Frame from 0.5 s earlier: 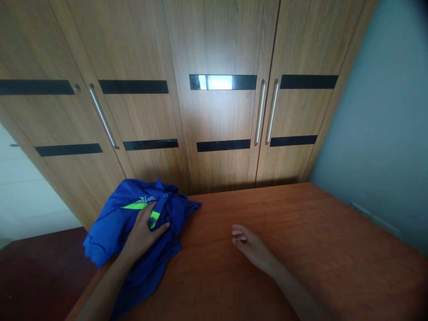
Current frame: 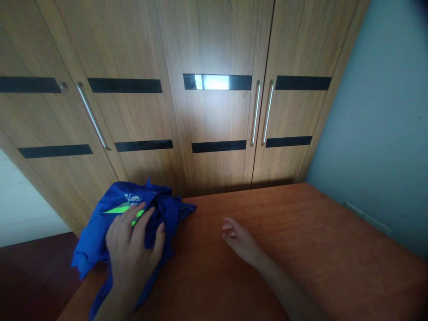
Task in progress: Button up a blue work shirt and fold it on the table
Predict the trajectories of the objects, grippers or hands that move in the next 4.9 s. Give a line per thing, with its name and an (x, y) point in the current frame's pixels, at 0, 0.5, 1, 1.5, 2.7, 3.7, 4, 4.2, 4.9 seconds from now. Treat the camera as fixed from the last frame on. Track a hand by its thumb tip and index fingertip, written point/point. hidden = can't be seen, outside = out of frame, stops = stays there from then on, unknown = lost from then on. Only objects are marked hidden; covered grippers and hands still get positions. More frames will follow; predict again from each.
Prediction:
left hand: (164, 226)/(157, 209) (219, 236)/(224, 242) (217, 239)/(222, 245) (218, 241)/(222, 246) (217, 241)/(222, 247) stops
right hand: (226, 236)/(222, 221) (224, 229)/(221, 235) (221, 235)/(215, 240) (221, 237)/(215, 242) stops

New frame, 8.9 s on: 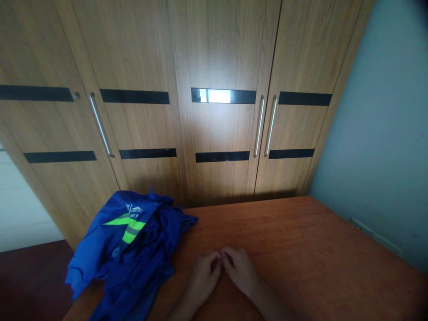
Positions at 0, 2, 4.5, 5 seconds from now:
blue work shirt with neon stripes: (132, 243) hidden (244, 266) (246, 268)
right hand: (225, 256)/(219, 262) (233, 250)/(226, 251) (284, 216)/(280, 216) (298, 226)/(295, 228)

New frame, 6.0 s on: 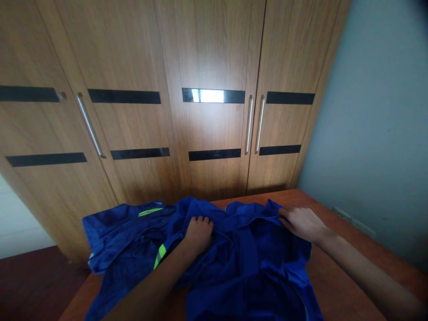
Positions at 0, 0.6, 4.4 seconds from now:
blue work shirt with neon stripes: (237, 255) (240, 258) (222, 253)
left hand: (211, 233)/(211, 228) (202, 212)/(205, 207) (177, 255)/(179, 257)
right hand: (282, 218)/(283, 220) (281, 220)/(267, 213) (283, 227)/(283, 226)

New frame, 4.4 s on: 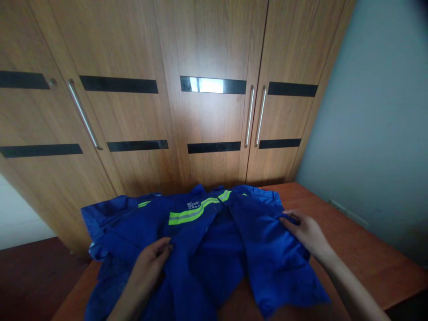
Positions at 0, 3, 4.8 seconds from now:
blue work shirt with neon stripes: (221, 243) (230, 248) (224, 242)
left hand: (175, 244)/(177, 246) (182, 219)/(179, 218) unknown
right hand: (281, 217)/(280, 216) (283, 210)/(280, 210) (301, 242)/(289, 222)

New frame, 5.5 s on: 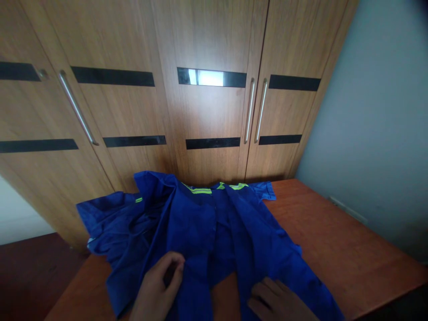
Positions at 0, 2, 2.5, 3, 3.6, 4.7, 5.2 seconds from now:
right hand: (257, 309)/(252, 305) (237, 280)/(235, 287) (234, 281)/(232, 289) (237, 274)/(233, 276) (222, 318)/(228, 285) (238, 290)/(231, 289) (234, 291)/(224, 289)

